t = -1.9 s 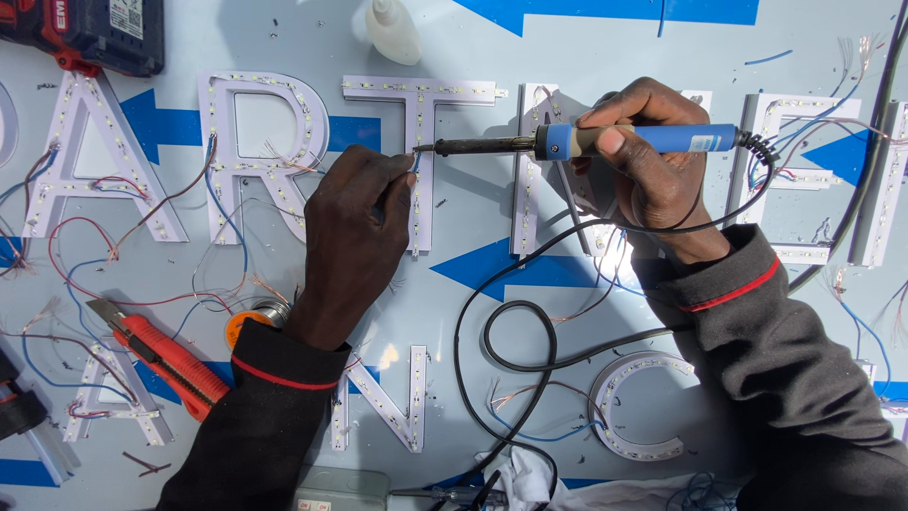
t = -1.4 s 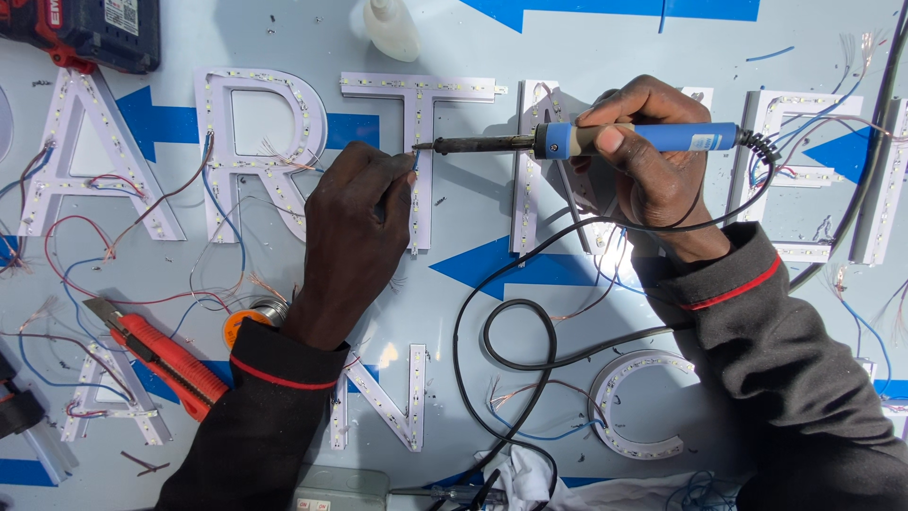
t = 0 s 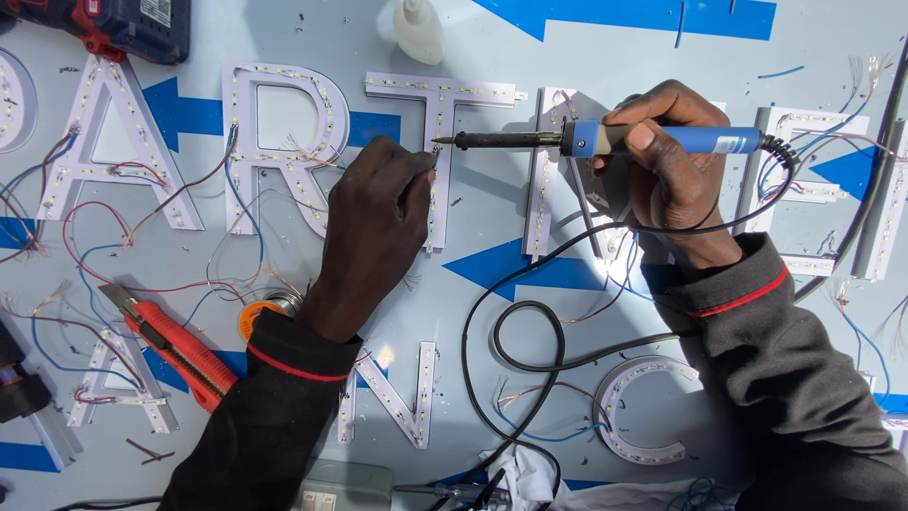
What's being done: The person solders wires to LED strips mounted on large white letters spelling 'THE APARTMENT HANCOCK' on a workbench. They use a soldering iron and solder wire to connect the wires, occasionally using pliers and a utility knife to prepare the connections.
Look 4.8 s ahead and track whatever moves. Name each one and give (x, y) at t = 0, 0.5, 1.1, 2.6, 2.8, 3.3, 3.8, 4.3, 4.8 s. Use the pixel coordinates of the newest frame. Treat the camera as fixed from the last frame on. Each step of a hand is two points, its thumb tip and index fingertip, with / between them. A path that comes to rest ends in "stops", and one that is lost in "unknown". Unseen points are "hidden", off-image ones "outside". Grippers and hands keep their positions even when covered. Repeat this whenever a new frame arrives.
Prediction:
blue-handled soldering iron: (596, 139) (615, 125) outside outside outside outside (475, 60) (463, 23) (282, 337)
orange spool of solder wire: (267, 312) (267, 312) (267, 312) (267, 312) (267, 312) (289, 292) (75, 415) (67, 444) outside
left hand: (423, 174)/(432, 163) (436, 172)/(443, 155) (273, 328)/(292, 275) (68, 472)/(114, 412) (140, 432)/(180, 379) (314, 312)/(295, 265) (112, 431)/(67, 380) (96, 467)/(58, 411) outside
right hand: (634, 127)/(616, 121) (663, 90)/(635, 91) outside/(658, 507) outside outside/(485, 509) (502, 333)/(533, 271) (534, 38)/outside (567, 51)/outside (231, 346)/(198, 331)

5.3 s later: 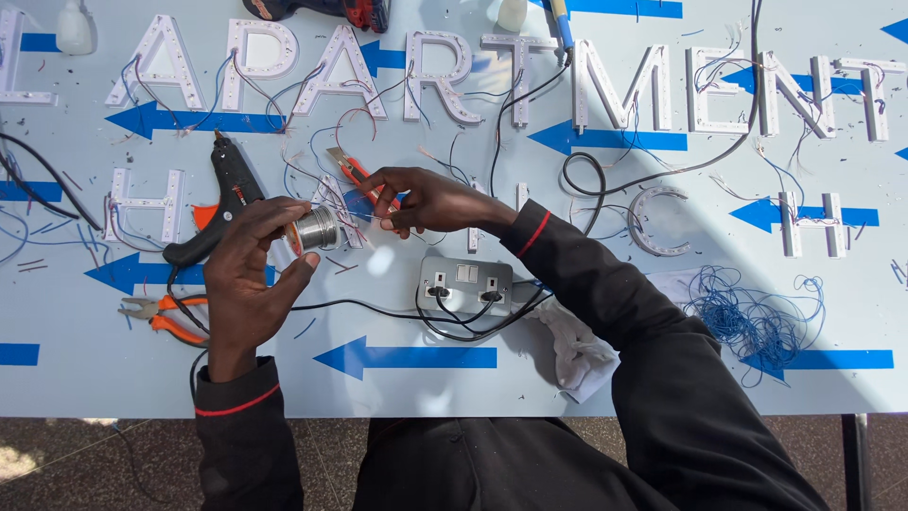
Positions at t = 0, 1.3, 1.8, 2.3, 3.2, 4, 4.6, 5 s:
orange spool of solder wire: (311, 231) (293, 295) stops
red utility knife: (362, 180) (362, 180) (362, 180) (362, 180) (362, 180) (374, 183) (437, 204) (430, 146)
short piece of thin wire: hidden hidden hidden hidden hidden (312, 149) (344, 126) (325, 134)
left hand: (315, 256)/(297, 210) (137, 278)/(139, 253) (134, 235)/(144, 208) (170, 224)/(178, 200) (166, 214)/(171, 193) (301, 142)/(311, 143) (339, 127)/(339, 123) (317, 137)/(318, 133)
right hand: (384, 224)/(359, 195) (313, 278)/(289, 269) (333, 267)/(317, 256) (324, 268)/(309, 256) (339, 121)/(332, 123) (386, 217)/(380, 167) (472, 225)/(455, 179) (442, 177)/(446, 137)

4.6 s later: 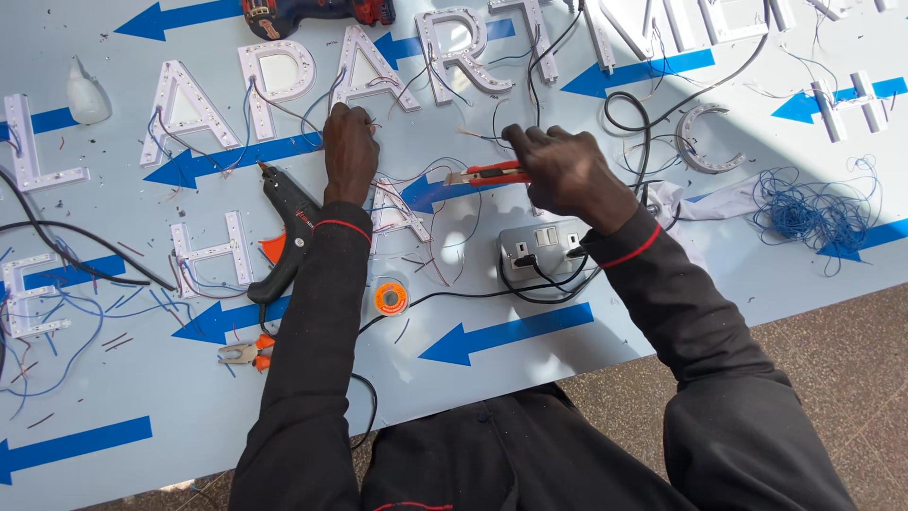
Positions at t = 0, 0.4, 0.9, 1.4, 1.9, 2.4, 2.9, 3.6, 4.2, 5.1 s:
red utility knife: (497, 175) (473, 121) (436, 144) stops
short piece of thin wire: (375, 125) (367, 135) (280, 235) (223, 330) (226, 303) (273, 274) (303, 282) (289, 284) (272, 297) (328, 271)
left hand: (370, 127)/(369, 123) (358, 140)/(360, 136) (263, 225)/(276, 225) (218, 331)/(234, 323) (220, 302)/(232, 291) (266, 281)/(274, 268) (287, 287)/(302, 278) (279, 291)/(288, 282) (261, 304)/(272, 296) (322, 273)/(328, 268)
right hand: (541, 185)/(513, 144) (495, 146)/(490, 105) (290, 238)/(284, 230) (226, 333)/(232, 333) (225, 304)/(231, 303) (273, 277)/(271, 275) (308, 272)/(307, 272) (309, 293)/(287, 289) (282, 297)/(279, 298) (392, 236)/(390, 233)

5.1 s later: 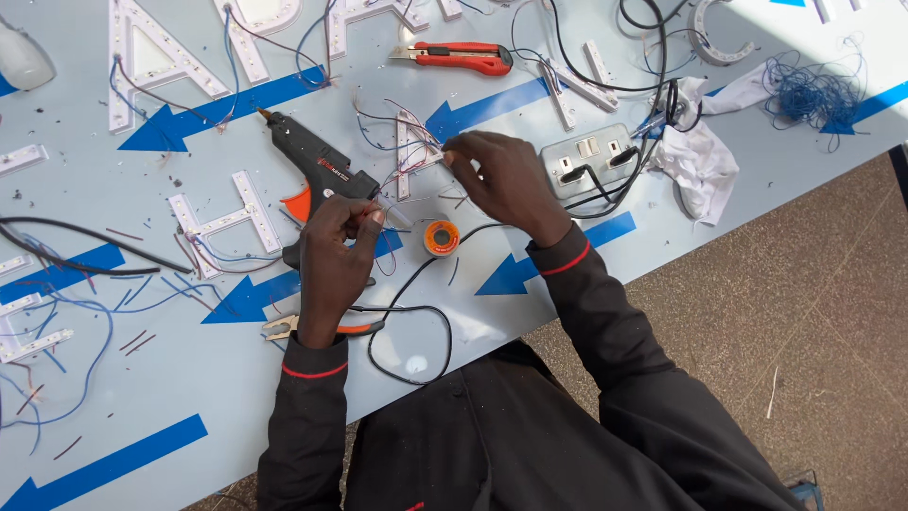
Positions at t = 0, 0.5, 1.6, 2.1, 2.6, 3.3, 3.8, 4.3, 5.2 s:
blue-handled soldering iron: hidden hidden hidden outside outside (380, 175) (372, 210) (343, 155) (363, 127)
short piece of thin wire: (380, 207) (394, 229) (368, 186) (467, 5) (390, 75) (388, 239) (355, 257) (203, 241) (239, 234)
left hand: (376, 209)/(379, 204) (387, 231)/(391, 224) (332, 147)/(358, 144) outside (383, 65)/(389, 85) (386, 240)/(391, 227) (343, 253)/(355, 247) (206, 248)/(209, 239) (241, 234)/(243, 231)
right hand: (449, 155)/(444, 153) (468, 191)/(465, 186) (411, 217)/(380, 224) outside outside (396, 229)/(382, 213) (390, 245)/(372, 239) (428, 195)/(368, 183) (429, 182)/(403, 125)

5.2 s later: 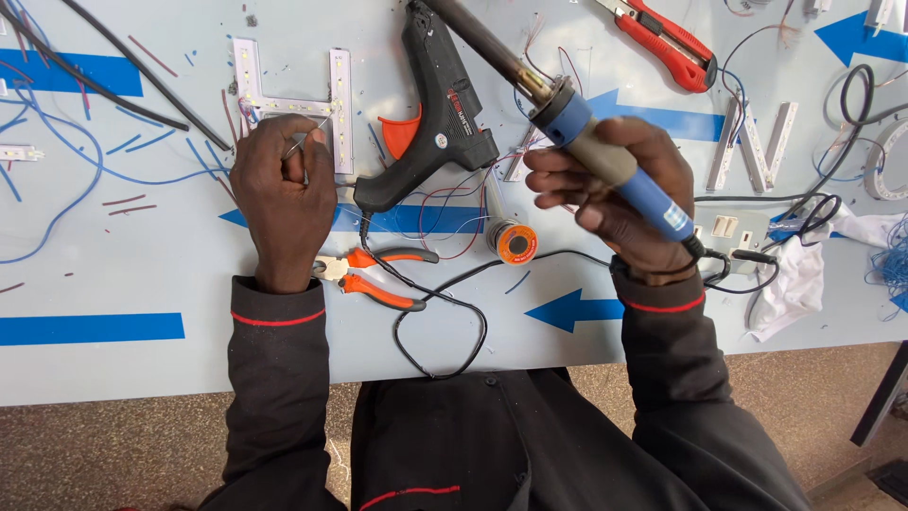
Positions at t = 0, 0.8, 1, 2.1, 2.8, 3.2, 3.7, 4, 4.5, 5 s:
blue-handled soldering iron: (579, 133) (471, 117) (450, 134) (447, 149) (424, 159) stops
black hot glue gun with orange trigger: (444, 111) (479, 98) (472, 85) (570, 70) stops
short piece of thin wire: (309, 135) (302, 167) (309, 160) (288, 118) stops
left hand: (311, 135)/(317, 133) (314, 163)/(314, 162) (315, 157)/(313, 161) (289, 126)/(291, 112) (281, 127)/(285, 119) (283, 128)/(283, 125) (282, 129)/(286, 129) (284, 126)/(285, 123) stops
right hand: (587, 219)/(602, 136) (494, 166)/(469, 153) (483, 167)/(448, 163) (480, 180)/(474, 144) (461, 182)/(456, 157) (454, 187)/(454, 158) (452, 196)/(446, 163) (455, 195)/(445, 165) (458, 196)/(447, 175) (461, 193)/(452, 172)

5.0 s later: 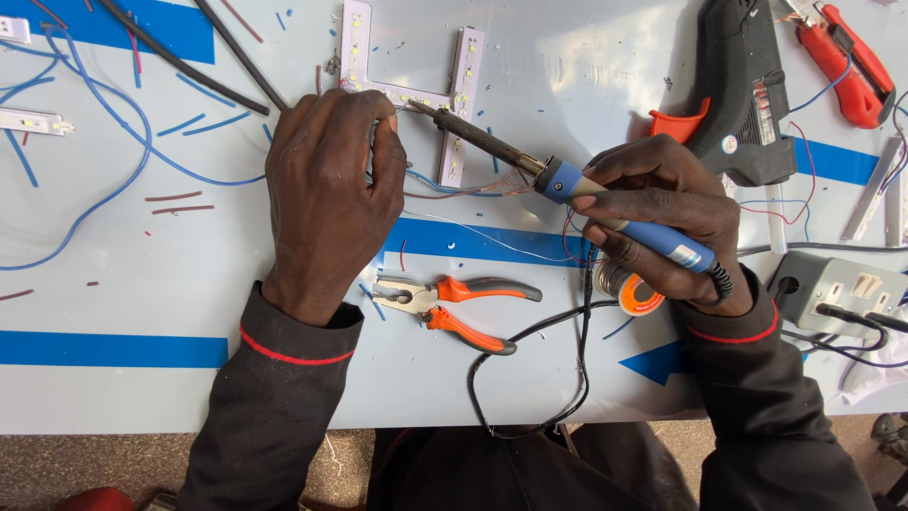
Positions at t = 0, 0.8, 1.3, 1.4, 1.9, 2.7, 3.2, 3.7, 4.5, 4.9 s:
blue-handled soldering iron: (576, 189) (626, 148) (611, 151) (606, 150) (601, 152) (598, 149) (601, 146) stops
left hand: (379, 119)/(387, 120) (368, 111)/(387, 98) (366, 108)/(372, 111) (368, 108)/(372, 113) (368, 102)/(378, 118) (374, 106)/(383, 109) (374, 98)/(382, 112) (358, 101)/(383, 91) stops
right hand: (592, 229)/(587, 202) (651, 159)/(647, 131) (631, 158)/(632, 137) (628, 161)/(626, 139) (616, 156)/(620, 135) (615, 156)/(615, 128) (617, 152)/(618, 128) (623, 144)/(620, 124) (612, 135)/(611, 125) (611, 134)/(612, 128)

